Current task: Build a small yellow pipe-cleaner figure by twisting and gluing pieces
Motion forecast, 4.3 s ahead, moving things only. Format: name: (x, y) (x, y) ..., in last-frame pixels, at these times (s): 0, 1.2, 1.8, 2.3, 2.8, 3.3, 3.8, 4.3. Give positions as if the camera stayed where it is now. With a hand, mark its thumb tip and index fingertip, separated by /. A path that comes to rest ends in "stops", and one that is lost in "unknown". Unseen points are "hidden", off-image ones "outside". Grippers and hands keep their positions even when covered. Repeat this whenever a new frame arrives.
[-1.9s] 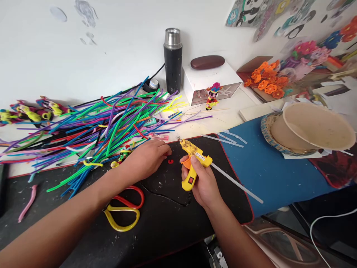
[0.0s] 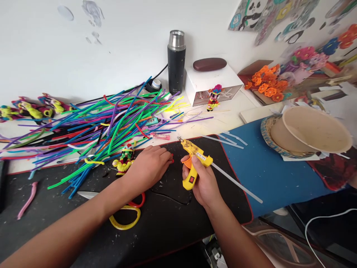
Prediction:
small red pipe-cleaner piece: (172, 162) hidden (164, 159) (164, 159) (164, 157) (165, 157) (163, 157) hidden
left hand: (170, 160)/(169, 163) (161, 159)/(162, 162) (163, 158)/(162, 157) (164, 159)/(165, 158) (162, 156)/(159, 159) (162, 156)/(167, 156) (162, 157)/(160, 157) (164, 156)/(164, 158)

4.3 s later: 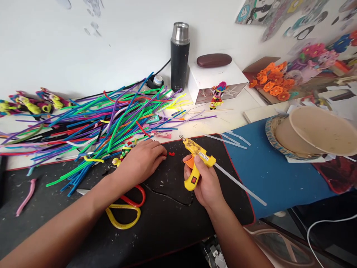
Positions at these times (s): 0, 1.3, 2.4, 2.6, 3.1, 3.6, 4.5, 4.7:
left hand: (165, 155)/(166, 157) (172, 156)/(171, 159) (163, 156)/(165, 158) (163, 155)/(164, 157) (171, 156)/(172, 156) (170, 156)/(169, 158) (144, 152)/(145, 155) (149, 154)/(149, 157)

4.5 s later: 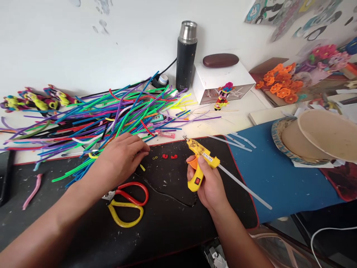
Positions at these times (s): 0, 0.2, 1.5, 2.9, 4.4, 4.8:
yellow hot glue gun: (202, 156) (202, 156) (197, 158) (180, 171) stops
tiny metal ring: (156, 157) (156, 157) hidden hidden (138, 145) (144, 145)
left hand: (148, 151)/(148, 154) (152, 153)/(152, 156) (148, 152)/(147, 155) (140, 142)/(146, 143) (140, 144)/(149, 145) (142, 144)/(153, 145)
right hand: (200, 154)/(188, 161) (200, 154)/(188, 161) (193, 159)/(183, 165) (171, 171)/(176, 184) (169, 173)/(176, 186) (171, 174)/(177, 187)

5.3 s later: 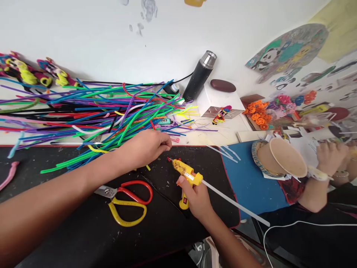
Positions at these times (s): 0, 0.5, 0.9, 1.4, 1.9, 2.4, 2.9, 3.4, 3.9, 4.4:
yellow hot glue gun: (187, 173) (182, 180) (179, 182) (181, 184) (185, 184) (186, 183) (197, 167) (193, 167) (191, 166) (188, 165)
small red pipe-cleaner piece: (169, 159) (169, 159) (169, 159) (164, 166) (162, 166) (165, 162) (180, 160) (181, 167) (179, 169) (176, 173)
left hand: (167, 146)/(168, 150) (163, 156)/(169, 162) (163, 155)/(170, 165) (161, 158)/(166, 166) (160, 160)/(163, 168) (163, 156)/(163, 162) (179, 158)/(174, 160) (181, 167)/(178, 168) (179, 169)/(177, 171) (172, 173)/(170, 175)
right hand: (180, 176)/(180, 187) (175, 183)/(175, 191) (173, 186)/(173, 192) (174, 188)/(178, 197) (177, 188)/(175, 194) (178, 187)/(176, 191) (190, 168)/(182, 173) (182, 168)/(178, 168) (179, 168)/(176, 169) (177, 169)/(175, 172)

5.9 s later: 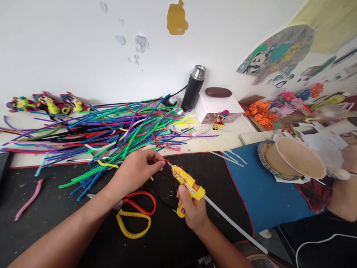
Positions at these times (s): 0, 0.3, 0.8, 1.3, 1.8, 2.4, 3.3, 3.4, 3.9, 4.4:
yellow hot glue gun: (188, 184) (188, 184) (188, 184) (188, 184) (188, 184) (188, 184) (193, 178) (198, 176) (205, 169) (202, 172)
right hand: (180, 184)/(178, 202) (180, 184)/(178, 202) (179, 185)/(179, 203) (179, 185)/(180, 202) (179, 186)/(180, 203) (180, 185)/(180, 202) (189, 178)/(180, 188) (195, 174)/(184, 183) (204, 165)/(192, 168) (202, 171)/(201, 185)

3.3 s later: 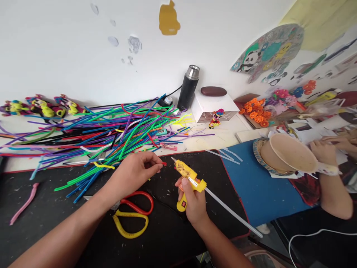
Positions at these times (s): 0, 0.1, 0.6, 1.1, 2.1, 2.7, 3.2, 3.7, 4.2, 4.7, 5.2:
yellow hot glue gun: (189, 176) (194, 174) (201, 167) (199, 170) stops
small red pipe-cleaner piece: (164, 164) (162, 159) (163, 159) (160, 158) (162, 167) (162, 164) (163, 165) (163, 166) (164, 168) stops
left hand: (163, 164)/(161, 168) (162, 160)/(160, 164) (164, 160)/(160, 165) (163, 160)/(161, 161) (164, 164)/(160, 165) (167, 166)/(163, 167) (166, 167)/(161, 168) (166, 168)/(162, 170) (165, 170)/(162, 170) (166, 171)/(163, 172) (166, 173)/(163, 173)
right hand: (184, 177)/(176, 187) (190, 173)/(180, 182) (199, 163)/(189, 167) (198, 170)/(198, 184) (165, 173)/(164, 170) (165, 172)/(163, 171) (166, 173)/(165, 175) (166, 170)/(167, 172) stops

